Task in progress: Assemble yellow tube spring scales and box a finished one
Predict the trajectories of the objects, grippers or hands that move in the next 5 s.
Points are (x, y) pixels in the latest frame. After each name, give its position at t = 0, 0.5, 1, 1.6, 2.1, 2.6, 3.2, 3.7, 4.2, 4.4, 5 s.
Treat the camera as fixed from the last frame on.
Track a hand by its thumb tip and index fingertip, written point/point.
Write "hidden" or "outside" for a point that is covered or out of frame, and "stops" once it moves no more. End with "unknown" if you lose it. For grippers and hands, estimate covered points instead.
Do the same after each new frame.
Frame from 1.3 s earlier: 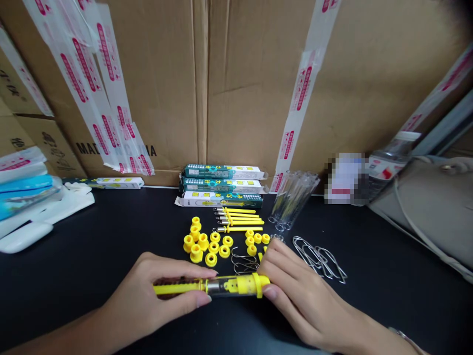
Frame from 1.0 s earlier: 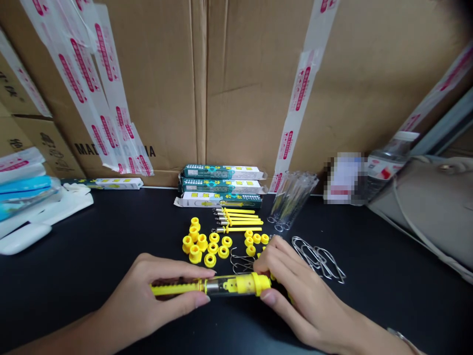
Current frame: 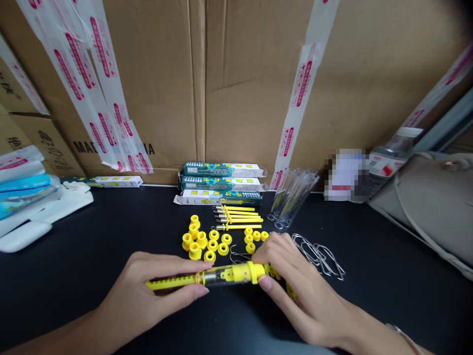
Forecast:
yellow tube spring scale: (200, 278) (199, 273) (199, 275) (198, 278) (200, 286) (208, 257) (223, 255) (234, 262) (231, 259) (230, 261) (233, 265)
left hand: (201, 285)/(211, 267) (201, 278)/(208, 262) (200, 277)/(206, 257) (173, 233)/(200, 272) (170, 291)/(206, 306) (150, 254)/(214, 243) (177, 290)/(211, 251) (201, 344)/(222, 271) (208, 308)/(220, 264) (205, 317)/(220, 264) (207, 332)/(220, 273)
right hand: (260, 276)/(255, 277) (254, 269)/(248, 261) (250, 269)/(249, 254) (246, 269)/(246, 255) (252, 270)/(248, 250) (259, 243)/(251, 228) (271, 231)/(267, 212) (274, 230)/(269, 227) (271, 228)/(267, 223) (271, 228)/(268, 219) (272, 229)/(265, 213)

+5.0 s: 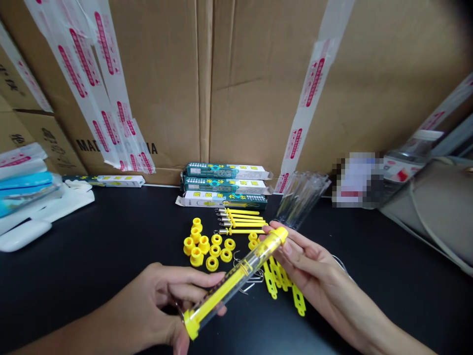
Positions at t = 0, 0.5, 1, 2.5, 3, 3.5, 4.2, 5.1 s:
yellow tube spring scale: (238, 275) (238, 274) (238, 274) (240, 270) (239, 268) (240, 267) (241, 263) (239, 258)
left hand: (210, 352)/(223, 282) (210, 348)/(222, 279) outside/(223, 280) (204, 344)/(225, 270) (210, 321)/(221, 267) (210, 321)/(222, 264) (211, 309)/(221, 261) (188, 282)/(213, 257)
right hand: (280, 237)/(272, 219) (280, 236)/(271, 218) (279, 238)/(272, 218) (280, 238)/(268, 226) (281, 237)/(270, 222) (281, 239)/(272, 230) (286, 236)/(277, 225) (286, 243)/(280, 228)

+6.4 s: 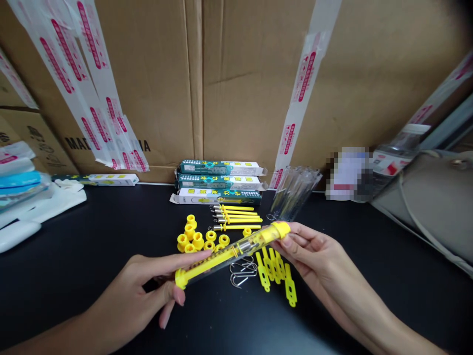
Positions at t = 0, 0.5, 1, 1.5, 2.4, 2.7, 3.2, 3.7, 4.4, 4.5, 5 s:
yellow tube spring scale: (232, 253) (231, 247) (229, 251) (228, 255) (234, 259) (234, 264) (232, 275) (231, 274) (233, 272) stops
left hand: (176, 281)/(206, 255) (188, 273)/(206, 249) (195, 277)/(202, 256) (196, 283)/(203, 260) (195, 307)/(215, 265) (194, 315)/(217, 276) (178, 321)/(200, 286) (190, 312)/(218, 286) (190, 328)/(218, 282) (188, 322)/(218, 279) (199, 332)/(217, 304)
right hand: (277, 232)/(275, 229) (278, 230)/(272, 209) (275, 236)/(268, 219) (274, 236)/(267, 218) (283, 227)/(268, 213) (282, 230)/(267, 213) (274, 233)/(258, 221) (272, 233)/(259, 232) (277, 231)/(267, 219) (276, 231)/(264, 225) (277, 231)/(270, 214)

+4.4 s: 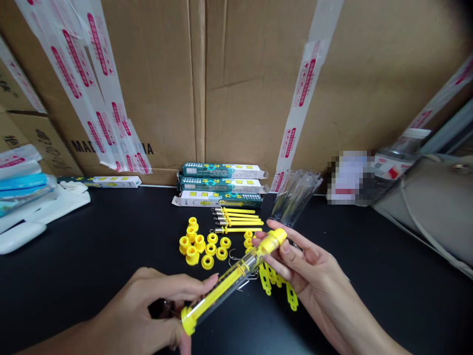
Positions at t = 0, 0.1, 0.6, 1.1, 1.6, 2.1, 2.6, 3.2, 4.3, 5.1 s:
yellow tube spring scale: (234, 276) (234, 276) (235, 275) (236, 272) (237, 269) (235, 270) (236, 277) (236, 280) (228, 267) (196, 291)
left hand: (192, 332)/(220, 286) (190, 326)/(220, 283) (200, 336)/(219, 308) (190, 315)/(218, 284) (192, 300)/(222, 274) (185, 297)/(222, 272) (177, 317)/(215, 304) (187, 307)/(221, 298) (195, 288)/(201, 280) (197, 290)/(200, 279)
right hand: (278, 236)/(268, 223) (277, 235)/(265, 229) (278, 235)/(271, 218) (276, 235)/(265, 233) (283, 238)/(272, 222) (281, 236)/(271, 222) (276, 240)/(263, 231) (276, 243)/(268, 240) (274, 241)/(265, 233) (245, 308)/(235, 279)

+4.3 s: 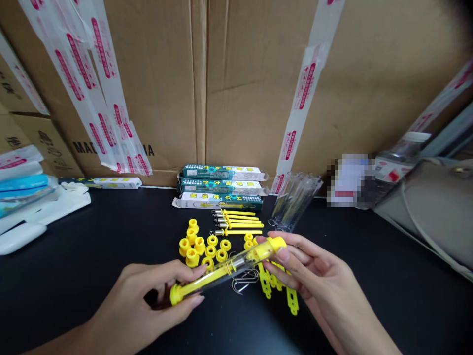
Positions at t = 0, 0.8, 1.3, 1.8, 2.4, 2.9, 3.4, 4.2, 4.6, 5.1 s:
yellow tube spring scale: (228, 268) (195, 293) (187, 276) (187, 278) (187, 281) (186, 286) (183, 285) (181, 299) stops
U-shaped metal wire handle: hidden (330, 272) (332, 271) (325, 271) (336, 271) (277, 268) (254, 297) (248, 303) (247, 306) (247, 308)
left hand: (195, 289)/(200, 281) (197, 291)/(200, 281) (200, 288)/(200, 268) (204, 288)/(201, 275) (204, 288)/(203, 276) (204, 294)/(209, 276) (203, 298)/(205, 278) (196, 307)/(209, 287) (188, 314)/(209, 289) (204, 308)/(211, 284)
right hand: (274, 243)/(265, 235) (245, 310)/(235, 281) (295, 248)/(296, 254) (314, 266)/(314, 258) (326, 246)/(317, 255) (272, 264)/(283, 262) (248, 277)/(255, 287) (228, 311)/(227, 294) (229, 307)/(231, 296) (240, 285)/(231, 294)

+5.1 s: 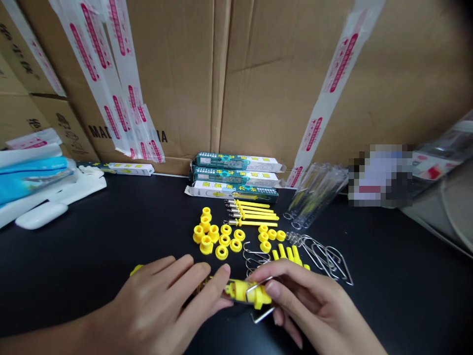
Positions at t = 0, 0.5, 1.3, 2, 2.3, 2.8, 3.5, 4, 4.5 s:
U-shaped metal wire handle: (268, 299) (265, 290) (262, 286) (266, 291) (258, 293) (250, 299) (261, 338) (265, 351) (269, 320)
left hand: (222, 294)/(229, 272) (224, 301)/(229, 273) (220, 291)/(224, 277) (232, 300)/(221, 282) (230, 299)/(231, 276) (258, 335)/(244, 299) (242, 309)/outside (250, 316)/outside (220, 296)/(250, 347)
right hand: (259, 275)/(247, 283) (260, 279)/(253, 284) (267, 277)/(256, 274) (268, 287)/(269, 298) (263, 275)/(263, 292) (257, 290)/(259, 300) outside outside outside

